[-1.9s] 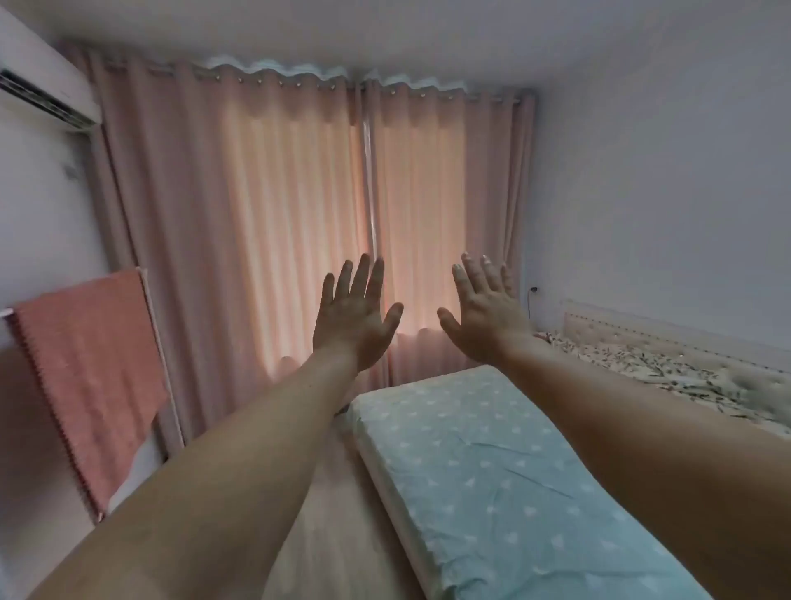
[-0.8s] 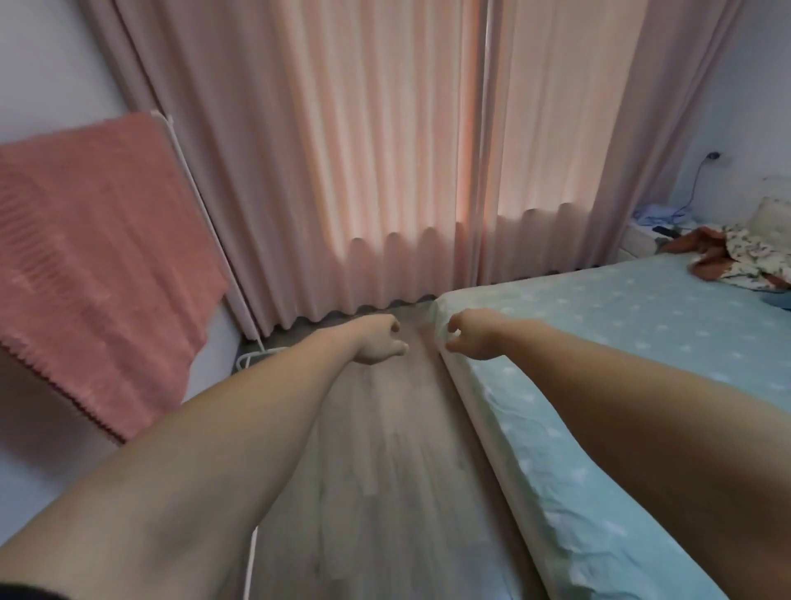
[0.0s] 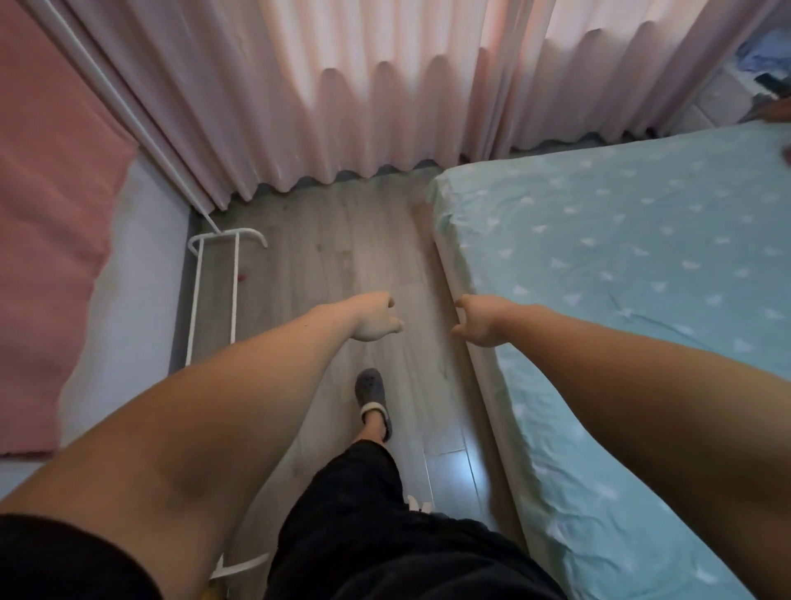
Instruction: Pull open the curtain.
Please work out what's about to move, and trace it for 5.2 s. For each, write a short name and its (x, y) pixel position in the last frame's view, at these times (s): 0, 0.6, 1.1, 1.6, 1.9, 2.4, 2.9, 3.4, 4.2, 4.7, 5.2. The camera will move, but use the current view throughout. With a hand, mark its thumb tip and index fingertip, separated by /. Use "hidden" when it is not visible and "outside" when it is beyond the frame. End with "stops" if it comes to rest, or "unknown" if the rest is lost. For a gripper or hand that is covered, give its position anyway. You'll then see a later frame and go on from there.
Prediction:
pink curtain panel: (297, 87) (297, 87) (297, 87) (297, 87) (297, 87) outside outside outside outside outside outside
left hand: (404, 320)/(388, 299) (360, 170)/(358, 172) (398, 46)/(397, 50) outside outside outside outside outside outside outside outside
right hand: (451, 327)/(462, 298) (403, 172)/(416, 162) (434, 58)/(448, 58) outside outside outside outside outside outside outside outside

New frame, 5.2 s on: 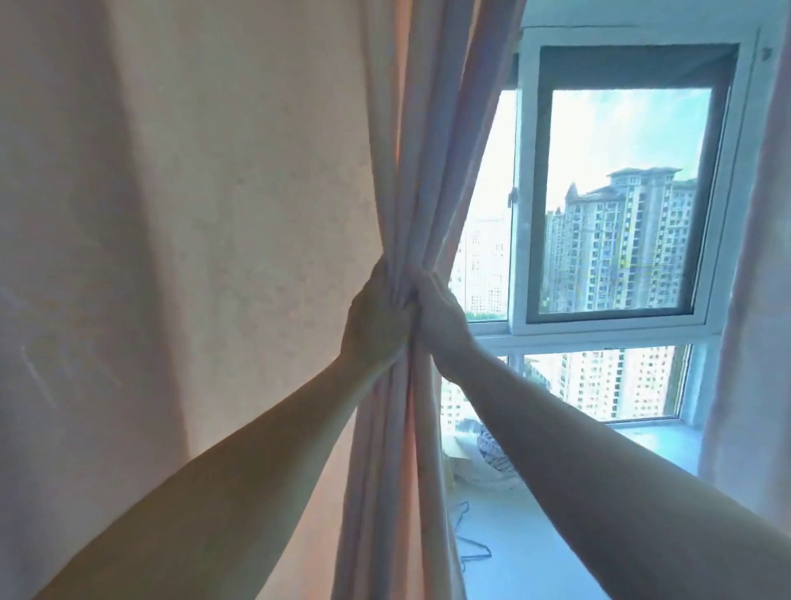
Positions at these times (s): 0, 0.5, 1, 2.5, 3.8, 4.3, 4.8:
pink curtain panel: (309, 278) (219, 302) (93, 288) outside outside outside outside
left hand: (413, 286)/(398, 260) (356, 324)/(367, 292) (187, 338)/(124, 309) outside outside outside outside
right hand: (408, 273)/(397, 288) (386, 272)/(373, 282) (294, 306)/(284, 296) outside outside outside outside

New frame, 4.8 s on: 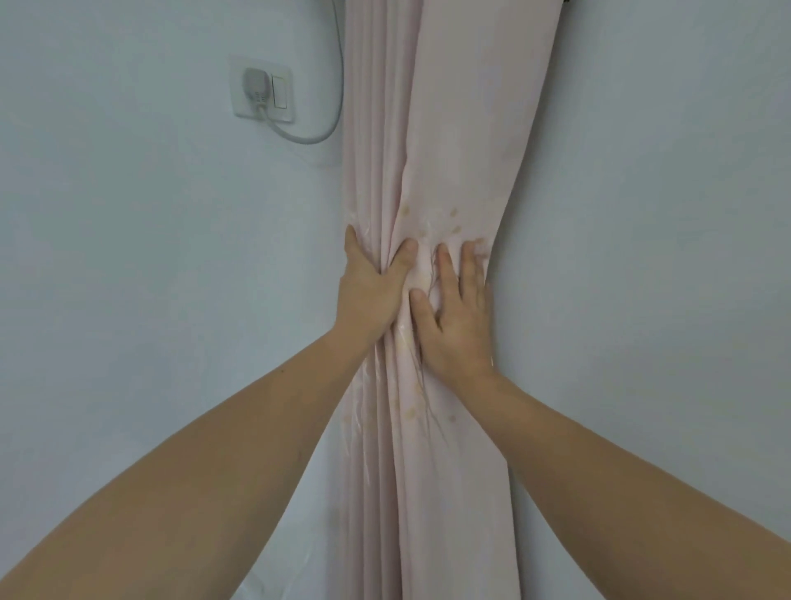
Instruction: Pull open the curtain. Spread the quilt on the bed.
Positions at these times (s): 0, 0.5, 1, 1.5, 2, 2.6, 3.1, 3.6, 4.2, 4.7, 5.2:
pink curtain panel: (420, 247) (390, 270) (446, 310) (514, 237) (468, 476) hidden hidden hidden hidden hidden hidden
left hand: (412, 242)/(354, 228) (371, 254)/(360, 269) (437, 282)/(384, 269) (542, 358)/(514, 281) outside unknown
right hand: (420, 288)/(447, 246) (394, 302)/(403, 271) (489, 329)/(484, 295) (630, 395)/(602, 335) outside unknown

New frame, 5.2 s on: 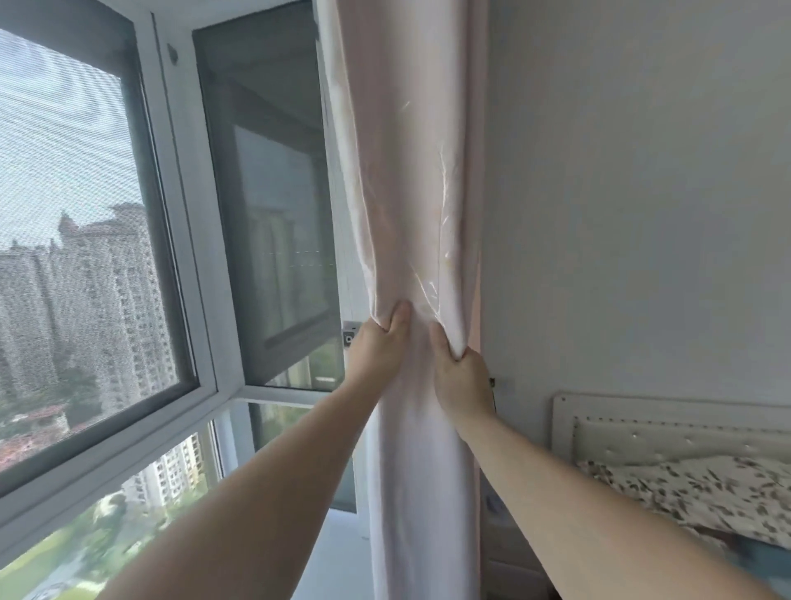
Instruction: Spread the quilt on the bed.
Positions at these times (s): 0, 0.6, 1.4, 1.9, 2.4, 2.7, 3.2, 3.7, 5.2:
pink curtain panel: (420, 291) (455, 273) (444, 265) (460, 257) (464, 249) (461, 248) (457, 247) (447, 235) (446, 246)
left hand: (404, 302)/(406, 321) (428, 282)/(421, 280) (462, 264)/(445, 252) (472, 257)/(462, 249) (455, 245)/(442, 238) (455, 241)/(451, 234) (464, 240)/(458, 235) (464, 220)/(453, 212) (469, 225)/(460, 224)
right hand: (436, 323)/(440, 370) (460, 300)/(458, 310) (484, 278)/(482, 277) (488, 269)/(485, 279) (487, 247)/(483, 261) (485, 243)/(479, 264) (488, 243)/(489, 251) (485, 226)/(494, 224) (483, 231)/(479, 247)

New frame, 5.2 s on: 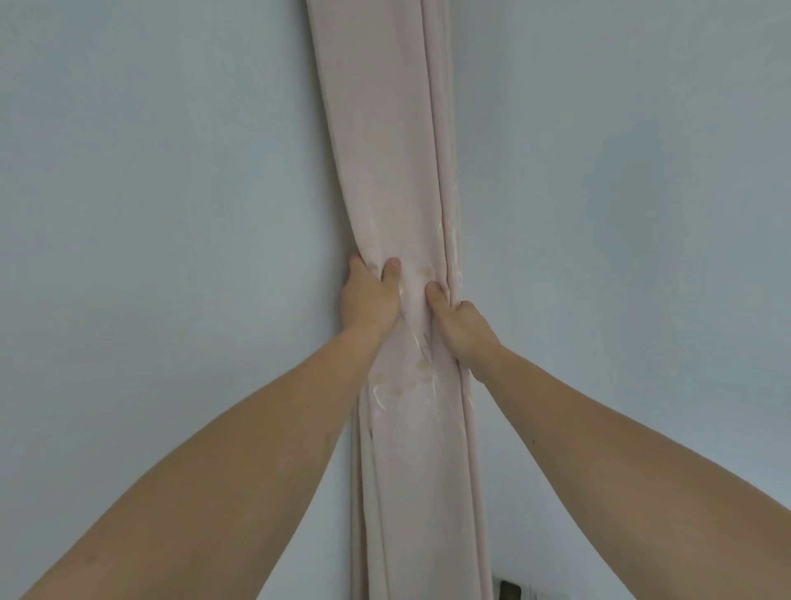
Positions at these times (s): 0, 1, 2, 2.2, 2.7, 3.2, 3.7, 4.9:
pink curtain panel: (410, 291) outside stops
left hand: (393, 259)/(373, 255) outside outside outside outside outside outside unknown
right hand: (430, 277)/(442, 313) outside unknown

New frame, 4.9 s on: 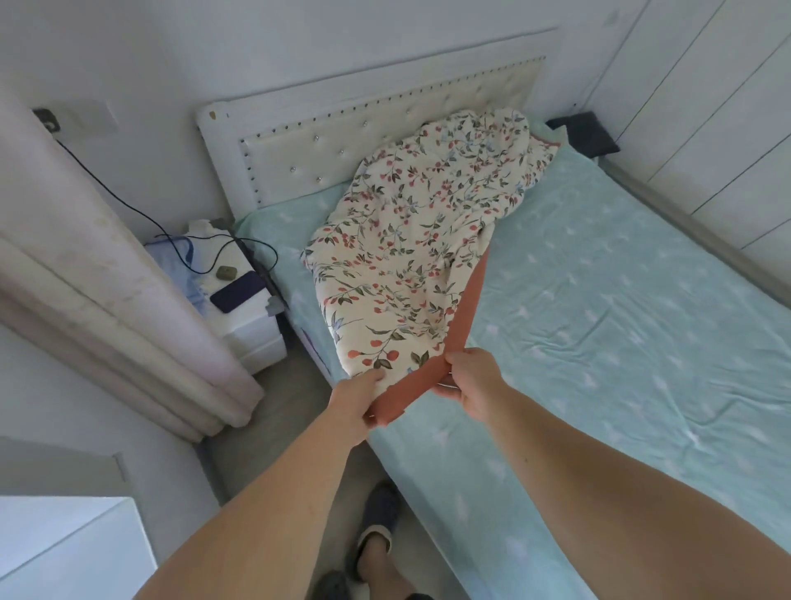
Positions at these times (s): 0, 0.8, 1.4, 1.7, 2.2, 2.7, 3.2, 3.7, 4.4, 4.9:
floral quilt with orange trim: (414, 229) (547, 332) (729, 498) outside outside outside outside outside outside outside
left hand: (391, 374)/(383, 377) (505, 531)/(502, 535) outside outside outside outside outside outside outside outside
right hand: (449, 362)/(442, 358) (591, 491)/(576, 491) outside outside outside outside outside outside outside outside

